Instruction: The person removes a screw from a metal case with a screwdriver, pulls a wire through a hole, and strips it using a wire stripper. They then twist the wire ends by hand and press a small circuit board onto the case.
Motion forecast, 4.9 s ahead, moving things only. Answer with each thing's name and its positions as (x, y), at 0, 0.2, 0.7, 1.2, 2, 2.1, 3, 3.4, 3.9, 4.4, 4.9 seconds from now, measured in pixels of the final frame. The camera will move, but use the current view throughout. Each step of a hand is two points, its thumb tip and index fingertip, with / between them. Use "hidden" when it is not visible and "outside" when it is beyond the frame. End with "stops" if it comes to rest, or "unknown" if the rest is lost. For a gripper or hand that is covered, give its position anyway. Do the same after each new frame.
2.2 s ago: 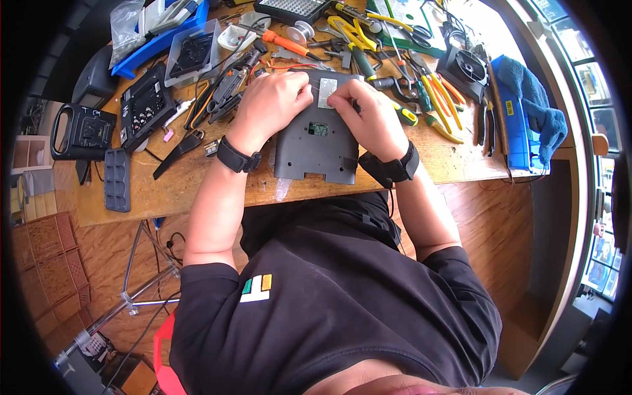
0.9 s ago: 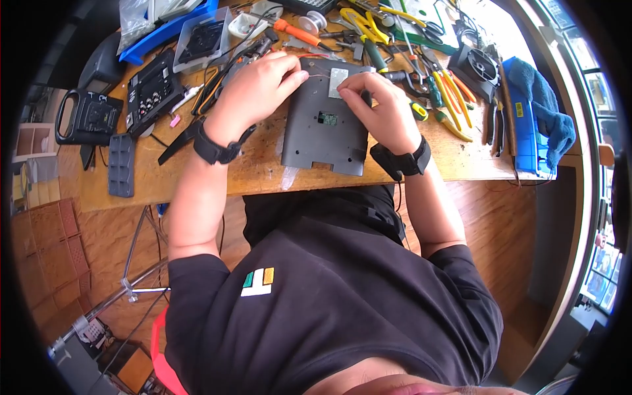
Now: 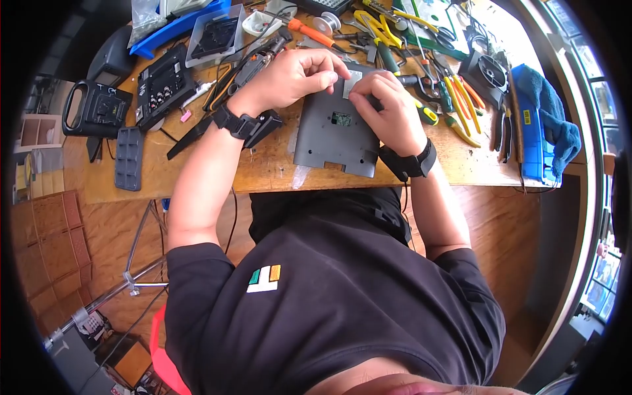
thin copper wire: (348, 85) (344, 90) (341, 82) (342, 80) (343, 81) (343, 79) (343, 70) stops
left hand: (332, 78)/(328, 83) (334, 77)/(331, 85) (331, 74)/(324, 72) (331, 72)/(325, 73) (331, 70)/(327, 73) (332, 69)/(329, 72) (328, 72)/(326, 77) (332, 70)/(329, 73) (333, 67)/(329, 65) (340, 69)/(338, 67) (337, 65)/(335, 62)
right hand: (352, 99)/(360, 97) (348, 104)/(357, 98) (351, 99)/(358, 95) (354, 100)/(359, 96) (351, 93)/(359, 89) (349, 88)/(357, 83) (355, 63)/(349, 58) (356, 61)/(355, 54) (351, 70)/(345, 62) (349, 69)/(342, 61) (347, 74)/(343, 67)

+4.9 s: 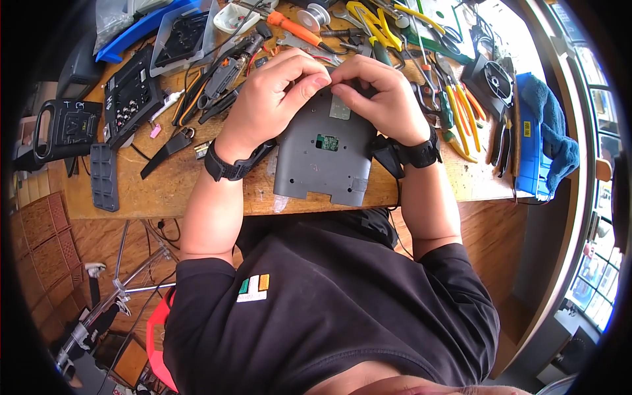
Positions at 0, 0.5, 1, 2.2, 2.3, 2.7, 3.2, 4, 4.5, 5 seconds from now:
left hand: (325, 81)/(323, 76) (327, 87)/(325, 75) (322, 86)/(322, 79) (330, 86)/(327, 78) (330, 86)/(326, 79) (324, 85)/(322, 76) (319, 81)/(321, 75) (322, 85)/(317, 81) (311, 100)/(305, 97) (311, 106)/(306, 104)
right hand: (337, 90)/(332, 81) (338, 87)/(338, 79) (341, 81)/(339, 74) (343, 85)/(337, 71) (343, 83)/(338, 73) (343, 83)/(338, 74) (343, 87)/(337, 80) (347, 75)/(347, 68) (354, 72)/(359, 69) (355, 74)/(359, 70)

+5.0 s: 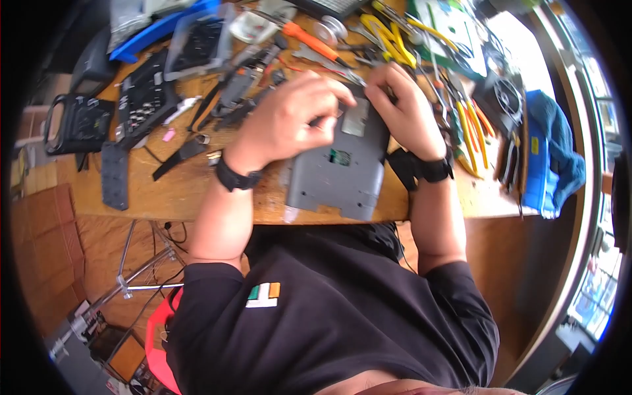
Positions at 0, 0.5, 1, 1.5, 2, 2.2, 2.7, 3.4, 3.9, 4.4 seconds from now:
left hand: (325, 121)/(321, 119) (332, 117)/(327, 116) (332, 113)/(327, 114) (334, 111)/(331, 111) (326, 111)/(322, 111) (326, 111)/(321, 111) (327, 115)/(322, 115) (333, 124)/(330, 125) (330, 113)/(330, 117) (332, 116)/(332, 118)
right hand: (369, 91)/(373, 86) (366, 100)/(371, 94) (364, 101)/(370, 93) (365, 100)/(375, 99) stops

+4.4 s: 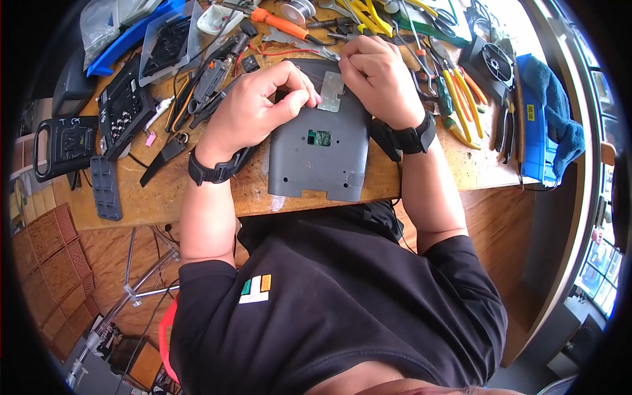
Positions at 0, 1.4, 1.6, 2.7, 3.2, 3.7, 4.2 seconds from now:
thin copper wire: (329, 82) (328, 81) (329, 82) (330, 88) (330, 88) (306, 84) (331, 92)
left hand: (304, 95)/(304, 98) (303, 98)/(303, 101) (303, 97)/(301, 100) (302, 96)/(299, 100) (303, 97)/(299, 101) (299, 90)/(296, 86) (320, 92)/(320, 86)
right hand: (340, 67)/(347, 74) (334, 67)/(350, 71) (337, 65)/(351, 70) (346, 65)/(356, 70) (346, 68)/(354, 72) (360, 45)/(366, 41) (330, 97)/(328, 85)

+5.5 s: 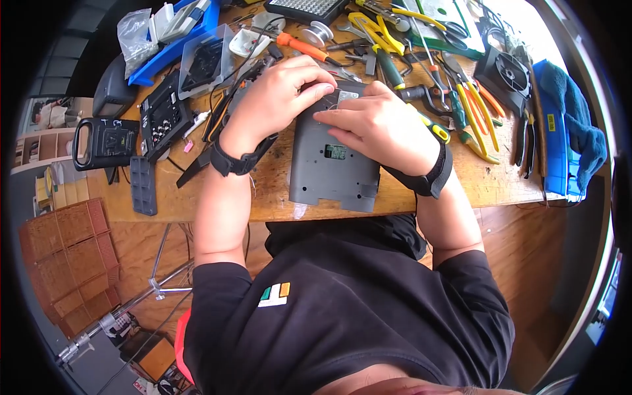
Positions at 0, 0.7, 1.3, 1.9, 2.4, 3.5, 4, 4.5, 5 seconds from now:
left hand: (328, 88)/(328, 83) (324, 109)/(311, 104) (333, 118)/(323, 111) (330, 109)/(323, 105) (329, 106)/(321, 103) (327, 106)/(326, 100) (328, 107)/(327, 99) (333, 111)/(328, 103) (333, 113)/(330, 105)
right hand: (336, 132)/(326, 121) (346, 100)/(343, 94) (353, 98)/(353, 90) (350, 93)/(351, 84) (347, 94)/(354, 85) (346, 101)/(345, 94) (346, 102)/(343, 96) (346, 92)/(349, 82) (344, 98)/(346, 89)

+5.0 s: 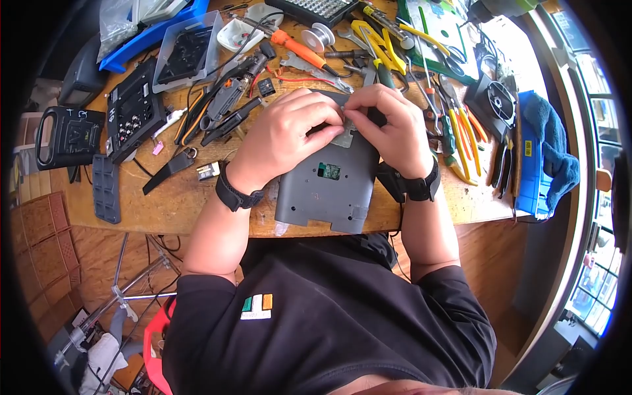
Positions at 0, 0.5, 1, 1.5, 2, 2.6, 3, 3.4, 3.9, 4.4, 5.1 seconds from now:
left hand: (333, 131)/(333, 122) (330, 126)/(328, 117) (328, 126)/(325, 119) (330, 125)/(325, 119) (323, 118)/(320, 113) (325, 119)/(323, 111) (329, 118)/(320, 115) (326, 125)/(315, 123) (316, 132)/(308, 128) (323, 136)/(319, 128) (324, 127)/(320, 119)
right hand: (348, 116)/(353, 107) (347, 118)/(341, 104) (347, 119)/(344, 105) (347, 117)/(348, 110) (347, 122)/(345, 114) (343, 124)/(343, 115) (351, 111)/(354, 105) (364, 105)/(370, 106) (369, 100)/(375, 103) (363, 103)/(371, 105) (351, 118)/(360, 112)

